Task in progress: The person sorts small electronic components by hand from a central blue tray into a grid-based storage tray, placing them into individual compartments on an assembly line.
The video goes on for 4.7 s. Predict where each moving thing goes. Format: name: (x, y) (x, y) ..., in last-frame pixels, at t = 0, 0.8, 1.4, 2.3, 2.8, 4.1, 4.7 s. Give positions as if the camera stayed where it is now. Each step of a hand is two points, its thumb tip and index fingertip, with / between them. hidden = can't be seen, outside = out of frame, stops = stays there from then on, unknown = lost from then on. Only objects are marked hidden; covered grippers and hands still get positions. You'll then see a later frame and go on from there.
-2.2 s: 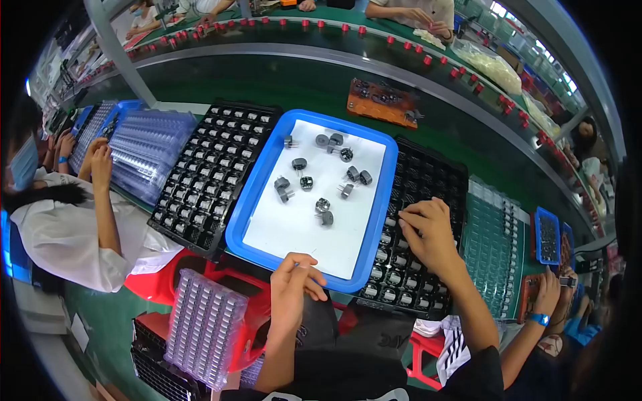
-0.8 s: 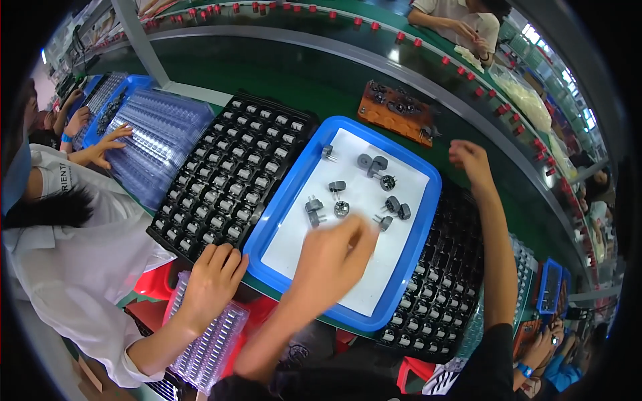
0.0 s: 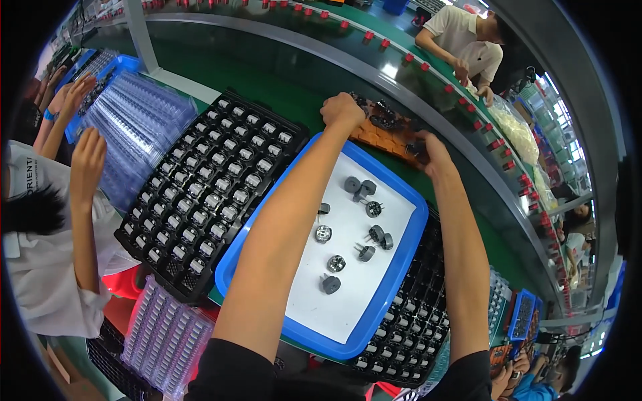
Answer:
orange fixture plate: (386, 132) (405, 151) (365, 276) (395, 275) (396, 283) (360, 331) (430, 162)
batch of gray round components: (381, 115) (398, 127) (340, 262) (318, 254) stops
left hand: (355, 116)/(343, 108) (390, 159)/(353, 114) (323, 315)/(296, 302) (341, 319)/(335, 320) (360, 333)/(342, 309) (324, 376)/(307, 340) (313, 373)/(322, 355)
right hand: (416, 132)/(413, 135) (461, 155)/(456, 158) (393, 238)/(400, 219) (425, 219)/(425, 196) (411, 234)/(420, 230) (427, 310)/(416, 281) (469, 178)/(463, 172)

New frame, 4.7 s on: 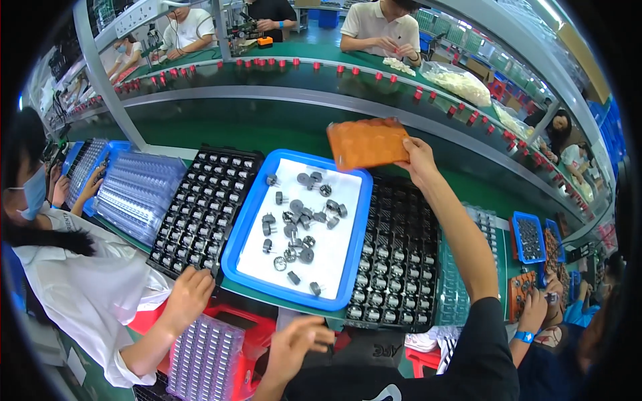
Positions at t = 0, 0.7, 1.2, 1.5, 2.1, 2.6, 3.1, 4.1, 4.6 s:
orange fixture plate: (368, 143) (366, 108) (370, 114) stops
gray round pinned component: (315, 289) (315, 289) (315, 289) (315, 289) (315, 289) (315, 289) (313, 286) (317, 326) (328, 330)
small silver connector board: hidden hidden hidden hidden hidden hidden (489, 232) (357, 328) (338, 331)
left hand: (312, 330)/(318, 316) (305, 345)/(307, 341) (307, 341)/(310, 341) (306, 350)/(309, 348) (301, 338)/(305, 339) (305, 337)/(308, 334) (315, 286)/(309, 275) (293, 311)/(323, 316) (314, 316)/(335, 321)
right hand: (402, 140)/(398, 138) (389, 108)/(387, 116) (392, 115)/(394, 112) (396, 105)/(406, 112) (489, 240)/(492, 243) (481, 236)/(485, 237) (491, 234)/(495, 234) (361, 341)/(367, 323) (341, 340)/(345, 323)

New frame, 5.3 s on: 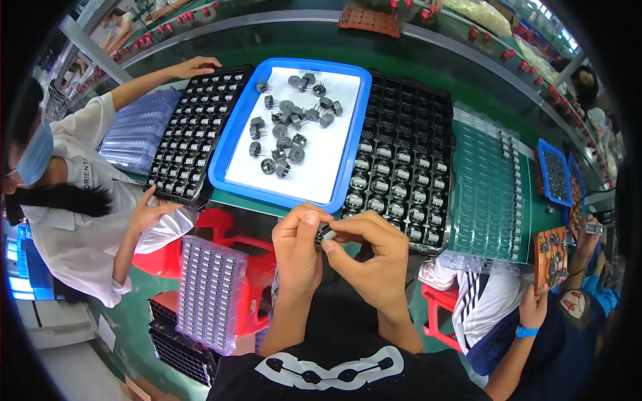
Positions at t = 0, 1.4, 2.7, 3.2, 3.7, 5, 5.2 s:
gray round pinned component: (322, 235) (441, 151) stops
small silver connector board: (329, 234) (441, 150) hidden hidden hidden hidden hidden
small silver connector board: hidden hidden hidden hidden (503, 142) (373, 214) (370, 214)
right hand: (329, 243)/(332, 225) (448, 156)/(449, 148) (503, 153)/(510, 157) (502, 152)/(505, 151) (503, 143)/(510, 149) (374, 219)/(374, 205) (372, 219)/(373, 206)

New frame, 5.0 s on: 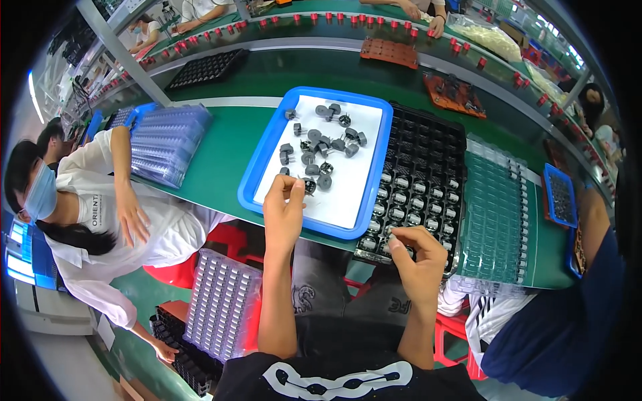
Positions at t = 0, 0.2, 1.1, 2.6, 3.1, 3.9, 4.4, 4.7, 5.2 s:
gray round pinned component: (309, 185) (308, 188) (343, 237) (349, 239) (442, 176) stops
gray round pinned component: (324, 182) (324, 182) (324, 182) (324, 182) (324, 182) (327, 201) (315, 194) (319, 192) (303, 191)
small silver connector board: (391, 239) (388, 239) (352, 237) (353, 239) (442, 175) hidden hidden hidden hidden
left hand: (296, 181)/(296, 185) (300, 182)/(305, 187) (336, 246)/(337, 225) (340, 237)/(343, 226) (329, 218)/(335, 214) (332, 203)/(316, 195) (322, 196)/(312, 191) (324, 196)/(314, 193) (300, 191)/(302, 182)
right hand: (392, 243)/(392, 231) (390, 243)/(391, 231) (354, 250)/(358, 230) (361, 252)/(363, 235) (448, 182)/(449, 175) (449, 185)/(449, 176) (513, 173)/(516, 175) (513, 173)/(520, 171) (515, 165)/(522, 165)

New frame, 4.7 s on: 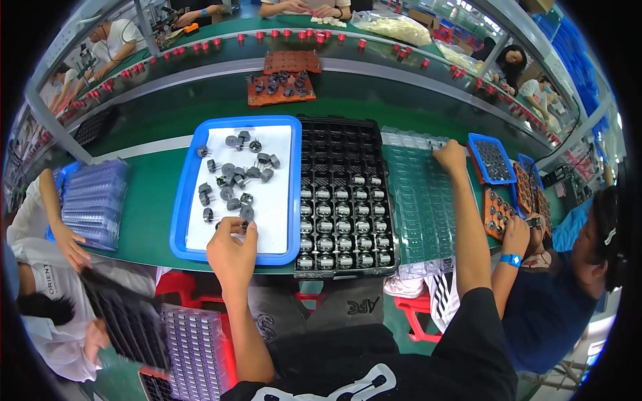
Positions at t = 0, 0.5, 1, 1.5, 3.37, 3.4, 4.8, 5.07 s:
gray round pinned component: (244, 226) (231, 229) (254, 239) (269, 275) hidden hidden hidden (339, 179)
small silver connector board: hidden (438, 144) (319, 251) (273, 275) hidden hidden hidden hidden
left hand: (251, 227)/(241, 225) (226, 228)/(226, 218) (238, 242)/(249, 224) (250, 271)/(265, 260) (249, 248)/(256, 252) (250, 247)/(257, 251) (234, 247)/(236, 246) (226, 237)/(221, 227)
right hand: (437, 152)/(444, 148) (438, 145)/(446, 143) (328, 262)/(322, 244) (286, 284)/(276, 272) (346, 183)/(345, 180) (346, 184)/(345, 180) (367, 195)/(349, 193) (398, 202)/(386, 194)

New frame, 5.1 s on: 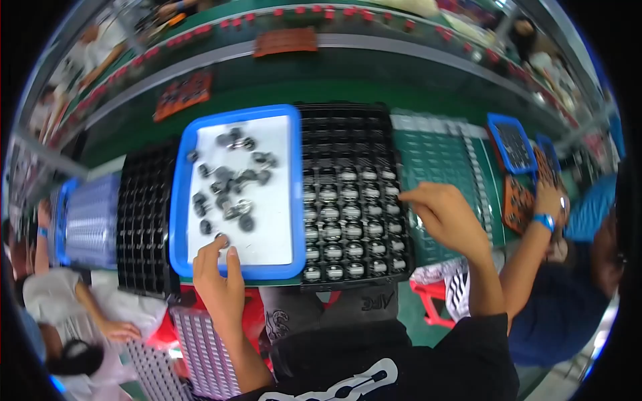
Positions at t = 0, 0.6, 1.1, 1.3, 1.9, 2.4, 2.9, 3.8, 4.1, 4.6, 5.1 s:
gray round pinned component: (247, 223) (247, 223) (243, 228) (229, 236) (228, 243) (233, 249) (241, 253) (268, 309) (277, 310) stops
small silver connector board: hidden hidden hidden hidden hidden (453, 130) (397, 181) (291, 312) (301, 310) (291, 313) (291, 310)
left hand: (229, 252)/(223, 242) (252, 239)/(236, 221) (252, 236)/(235, 225) (239, 245)/(223, 229) (217, 250)/(221, 226) (225, 255)/(227, 233) (229, 254)/(242, 232) (244, 295)/(282, 292) (271, 316)/(281, 286) (278, 325)/(280, 284) (279, 322)/(282, 284)
right hand: (420, 206)/(406, 196) (456, 142)/(457, 140) (456, 130)/(468, 127) (461, 127)/(471, 127) (467, 135)/(468, 133) (455, 130)/(466, 136) (406, 189)/(391, 162) (301, 311)/(284, 302) (307, 306)/(295, 295) (297, 314)/(288, 299) (296, 309)/(287, 297)

